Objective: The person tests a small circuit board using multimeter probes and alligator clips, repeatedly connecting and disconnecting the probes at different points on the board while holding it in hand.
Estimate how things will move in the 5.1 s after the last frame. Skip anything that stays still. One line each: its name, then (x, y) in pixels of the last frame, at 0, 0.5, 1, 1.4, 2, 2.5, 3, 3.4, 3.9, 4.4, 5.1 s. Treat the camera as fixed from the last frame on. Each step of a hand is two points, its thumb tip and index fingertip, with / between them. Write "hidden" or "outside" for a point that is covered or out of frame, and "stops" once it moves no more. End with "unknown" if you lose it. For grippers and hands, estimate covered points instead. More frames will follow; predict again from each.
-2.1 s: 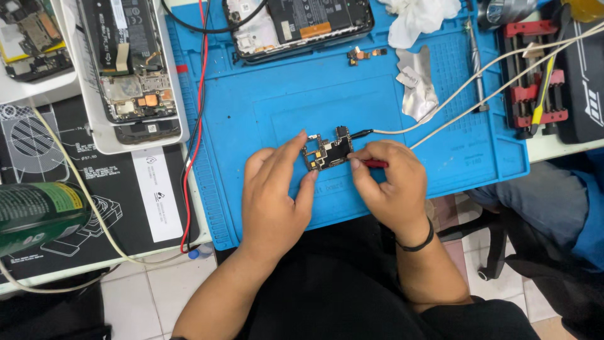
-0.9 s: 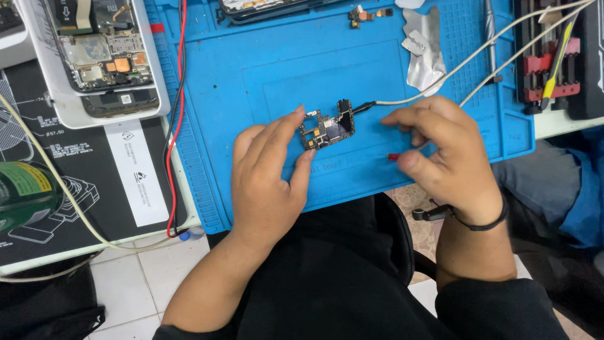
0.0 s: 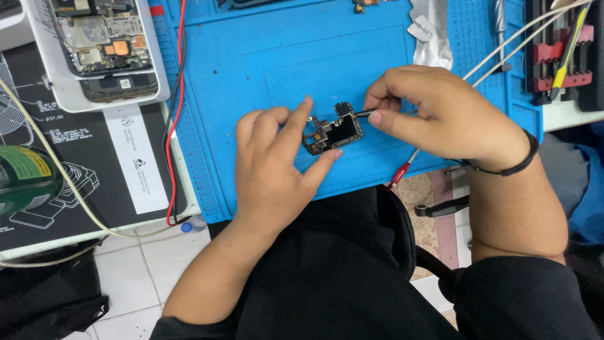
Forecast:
small black circuit board: (334, 129) (330, 133) (321, 132) (311, 120) (309, 122) (305, 125) (309, 124) (305, 123) (297, 115) stops
black alligator clip lead: (366, 113) (396, 93) (369, 102) (369, 102) (371, 109) (422, 17) hidden hidden hidden hidden hidden
red alligator clip lead with probe tip: (400, 174) (400, 174) (400, 174) (400, 181) (364, 98) outside hidden hidden hidden hidden hidden
left hand: (335, 154)/(308, 99) (335, 159)/(312, 117) (332, 155)/(311, 121) (327, 143)/(294, 108) (324, 144)/(289, 110) (321, 147)/(287, 112) (323, 145)/(288, 105) (316, 147)/(281, 91) (307, 142)/(264, 85) stops
right hand: (374, 122)/(372, 109) (396, 104)/(399, 86) (385, 143)/(385, 114) (399, 193)/(397, 170) (384, 111)/(371, 87) (445, 21)/outside outside (333, 121)/(307, 76) (320, 123)/(312, 72) (318, 124)/(313, 77) (318, 124)/(316, 82)

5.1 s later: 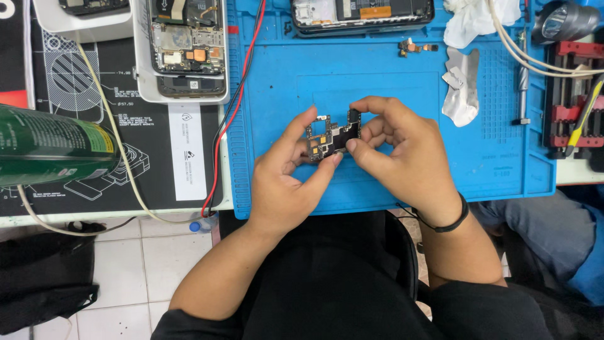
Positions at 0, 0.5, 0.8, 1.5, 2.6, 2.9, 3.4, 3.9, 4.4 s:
small black circuit board: (333, 138) (332, 137) (331, 137) (335, 136) (343, 146) (346, 147) (341, 155) (343, 161) (308, 139)
black alligator clip lead: hidden hidden hidden hidden hidden (444, 77) (397, 138) (404, 141) (401, 149)
red alligator clip lead with probe tip: hidden hidden hidden hidden hidden (431, 90) (405, 137) (406, 133) (420, 104)
left hand: (336, 159)/(313, 106) (336, 159)/(313, 107) (334, 158)/(311, 107) (343, 159)/(312, 109) (343, 168)/(333, 126) (342, 168)/(337, 128) (334, 170)/(339, 129) (347, 182)/(339, 182) (312, 149)/(289, 136)
right hand: (351, 145)/(354, 108) (350, 145)/(351, 105) (348, 143)/(352, 107) (366, 136)/(363, 102) unknown

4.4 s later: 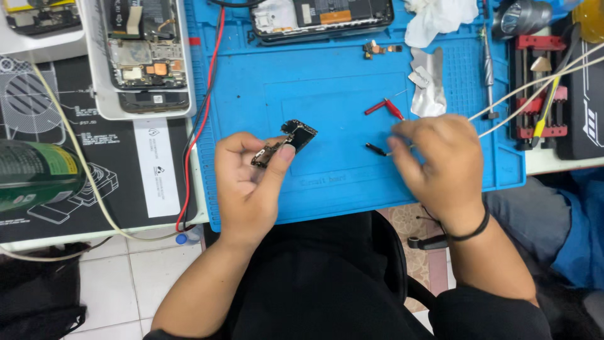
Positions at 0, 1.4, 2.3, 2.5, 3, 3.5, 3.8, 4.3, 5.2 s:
small black circuit board: (285, 144) (318, 176) (301, 169) (303, 169) (300, 183) (308, 183) (305, 187) (295, 174) (299, 176)
black alligator clip lead: (377, 149) (364, 171) (355, 155) (348, 156) (352, 162) (352, 170) (347, 174) (345, 157) (340, 166)
left hand: (290, 153)/(266, 141) (319, 184)/(326, 183) (317, 171)/(319, 163) (319, 173)/(320, 160) (318, 183)/(322, 171) (314, 188)/(323, 187) (319, 187)/(320, 179) (314, 176)/(308, 144) (318, 180)/(319, 157)
right hand: (392, 139)/(396, 128) (370, 171)/(366, 157) (358, 159)/(356, 148) (353, 160)/(350, 149) (356, 165)/(355, 153) (356, 167)/(354, 158) (351, 170)/(349, 162) (346, 161)/(348, 151) (341, 170)/(342, 161)

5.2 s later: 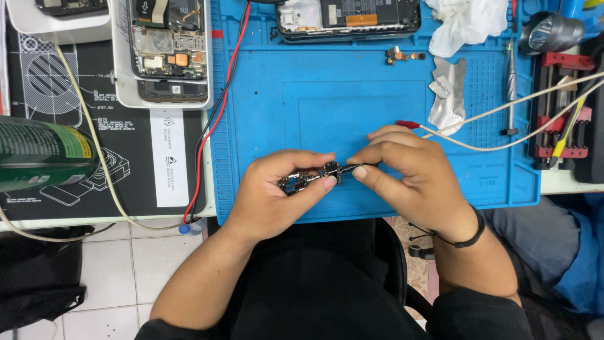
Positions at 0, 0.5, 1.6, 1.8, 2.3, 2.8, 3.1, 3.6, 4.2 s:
small black circuit board: (311, 178) (319, 181) (339, 174) (336, 173) (338, 169) stops
left hand: (330, 183)/(331, 160) (334, 184)/(333, 163) (351, 185)/(338, 163) (350, 186)/(337, 165) (348, 186)/(338, 165) (347, 191)/(337, 173) (348, 191)/(337, 172) (348, 192)/(337, 173) (349, 186)/(338, 168)
right hand: (354, 175)/(355, 166) (420, 125)/(419, 106) (435, 113)/(438, 98) outside outside outside outside outside outside

